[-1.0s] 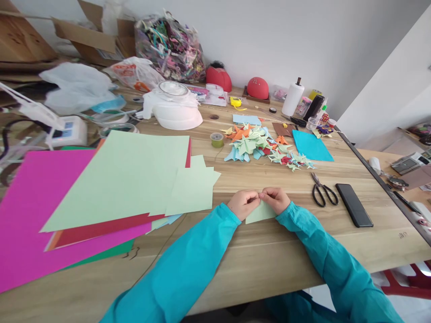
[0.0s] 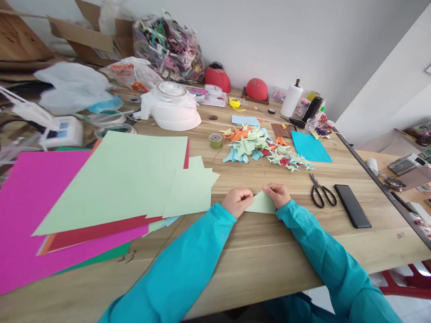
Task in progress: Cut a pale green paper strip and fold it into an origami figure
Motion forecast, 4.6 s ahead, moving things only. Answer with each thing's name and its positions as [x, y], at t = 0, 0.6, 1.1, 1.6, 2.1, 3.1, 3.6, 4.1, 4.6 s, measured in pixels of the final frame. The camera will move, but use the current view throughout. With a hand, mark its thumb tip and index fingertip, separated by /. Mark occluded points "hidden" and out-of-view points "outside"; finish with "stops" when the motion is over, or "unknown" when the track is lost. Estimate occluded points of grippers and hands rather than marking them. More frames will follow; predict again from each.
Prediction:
left hand: [252, 198]/[251, 205] [258, 200]/[253, 203] [262, 202]/[257, 205] [262, 203]/[257, 206] [261, 202]/[259, 207] [262, 202]/[261, 205] [258, 199]/[260, 197] [258, 197]/[260, 193] [258, 196]/[256, 189]
right hand: [262, 188]/[265, 195] [259, 191]/[263, 199] [257, 195]/[259, 199] [255, 198]/[261, 200] [255, 199]/[261, 199] [258, 196]/[261, 197] [259, 199]/[262, 198] [255, 203]/[255, 201] [250, 204]/[258, 207]

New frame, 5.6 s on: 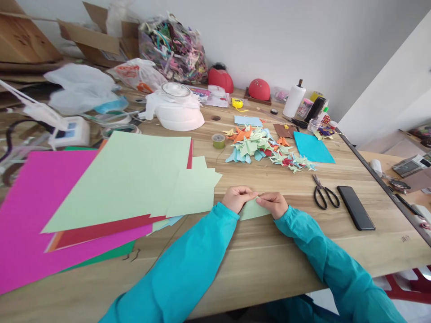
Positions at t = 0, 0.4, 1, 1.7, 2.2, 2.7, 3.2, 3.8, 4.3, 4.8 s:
pale green folded paper: [253, 209] [254, 210] [253, 212] [256, 206] [262, 198] [259, 201] [262, 195] [256, 208] [254, 214] [252, 211]
left hand: [260, 192]/[253, 199] [264, 196]/[256, 203] [263, 195]/[257, 203] [259, 193]/[258, 195] [259, 197]/[258, 190] [262, 200]/[260, 193] [257, 196]/[252, 192] [263, 196]/[260, 197] [261, 199]/[257, 203] [261, 199]/[252, 203]
right hand: [256, 200]/[260, 210] [252, 208]/[256, 209] [253, 210]/[258, 211] [259, 198]/[256, 201] [262, 191]/[261, 195] [258, 196]/[259, 199] [264, 189]/[262, 190] [256, 202]/[257, 204] [256, 204]/[264, 212] [257, 202]/[257, 209]

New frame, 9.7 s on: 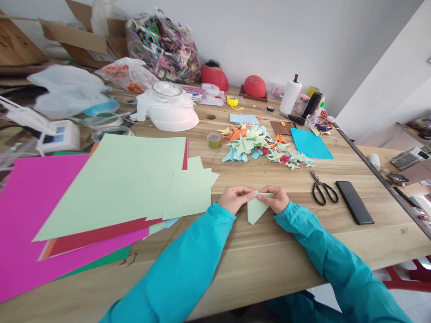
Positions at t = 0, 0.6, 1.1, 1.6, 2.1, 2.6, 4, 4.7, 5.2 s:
left hand: [257, 194]/[256, 193] [258, 193]/[257, 193] [260, 193]/[256, 195] [258, 190]/[255, 196] [255, 185]/[254, 195] [260, 195]/[249, 202] [257, 190]/[252, 196] [257, 195]/[249, 200] [259, 197]/[252, 204]

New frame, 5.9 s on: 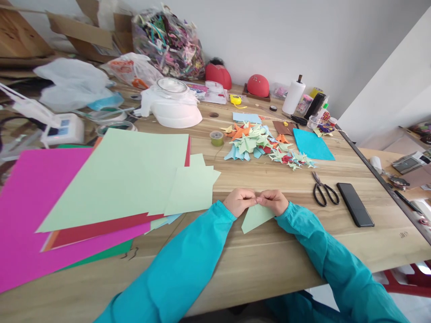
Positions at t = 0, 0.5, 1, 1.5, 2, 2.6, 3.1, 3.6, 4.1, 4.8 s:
pale green folded paper: [257, 215] [259, 196] [262, 186] [262, 184] [263, 185] [262, 187] [258, 184] stops
left hand: [263, 200]/[249, 207] [255, 183]/[255, 189] [259, 188]/[255, 194] [259, 191]/[254, 197] [259, 193]/[257, 199] [259, 194]/[257, 204] [258, 194]/[257, 202] [261, 196]/[258, 203] [260, 198]/[260, 203] [261, 201]/[259, 204]
right hand: [257, 201]/[264, 207] [263, 190]/[261, 188] [260, 191]/[260, 192] [258, 194]/[262, 189] [258, 196]/[262, 191] [257, 199]/[260, 192] [260, 194]/[261, 191] [260, 194]/[262, 193] [262, 194]/[263, 188] [261, 196]/[265, 187]

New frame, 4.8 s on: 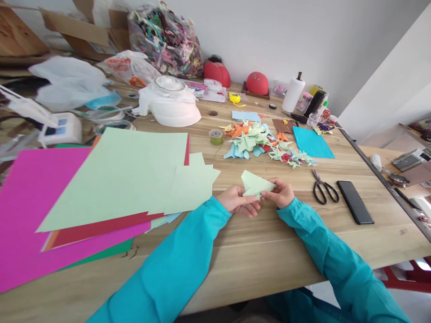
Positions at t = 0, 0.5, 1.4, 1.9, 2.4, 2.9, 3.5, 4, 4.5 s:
right hand: [261, 194]/[264, 186] [263, 193]/[266, 185] [260, 187]/[261, 199] [258, 192]/[261, 197] [256, 195]/[260, 196] [260, 193]/[263, 195] [261, 195]/[261, 198] [260, 192]/[260, 202] [259, 196]/[263, 205]

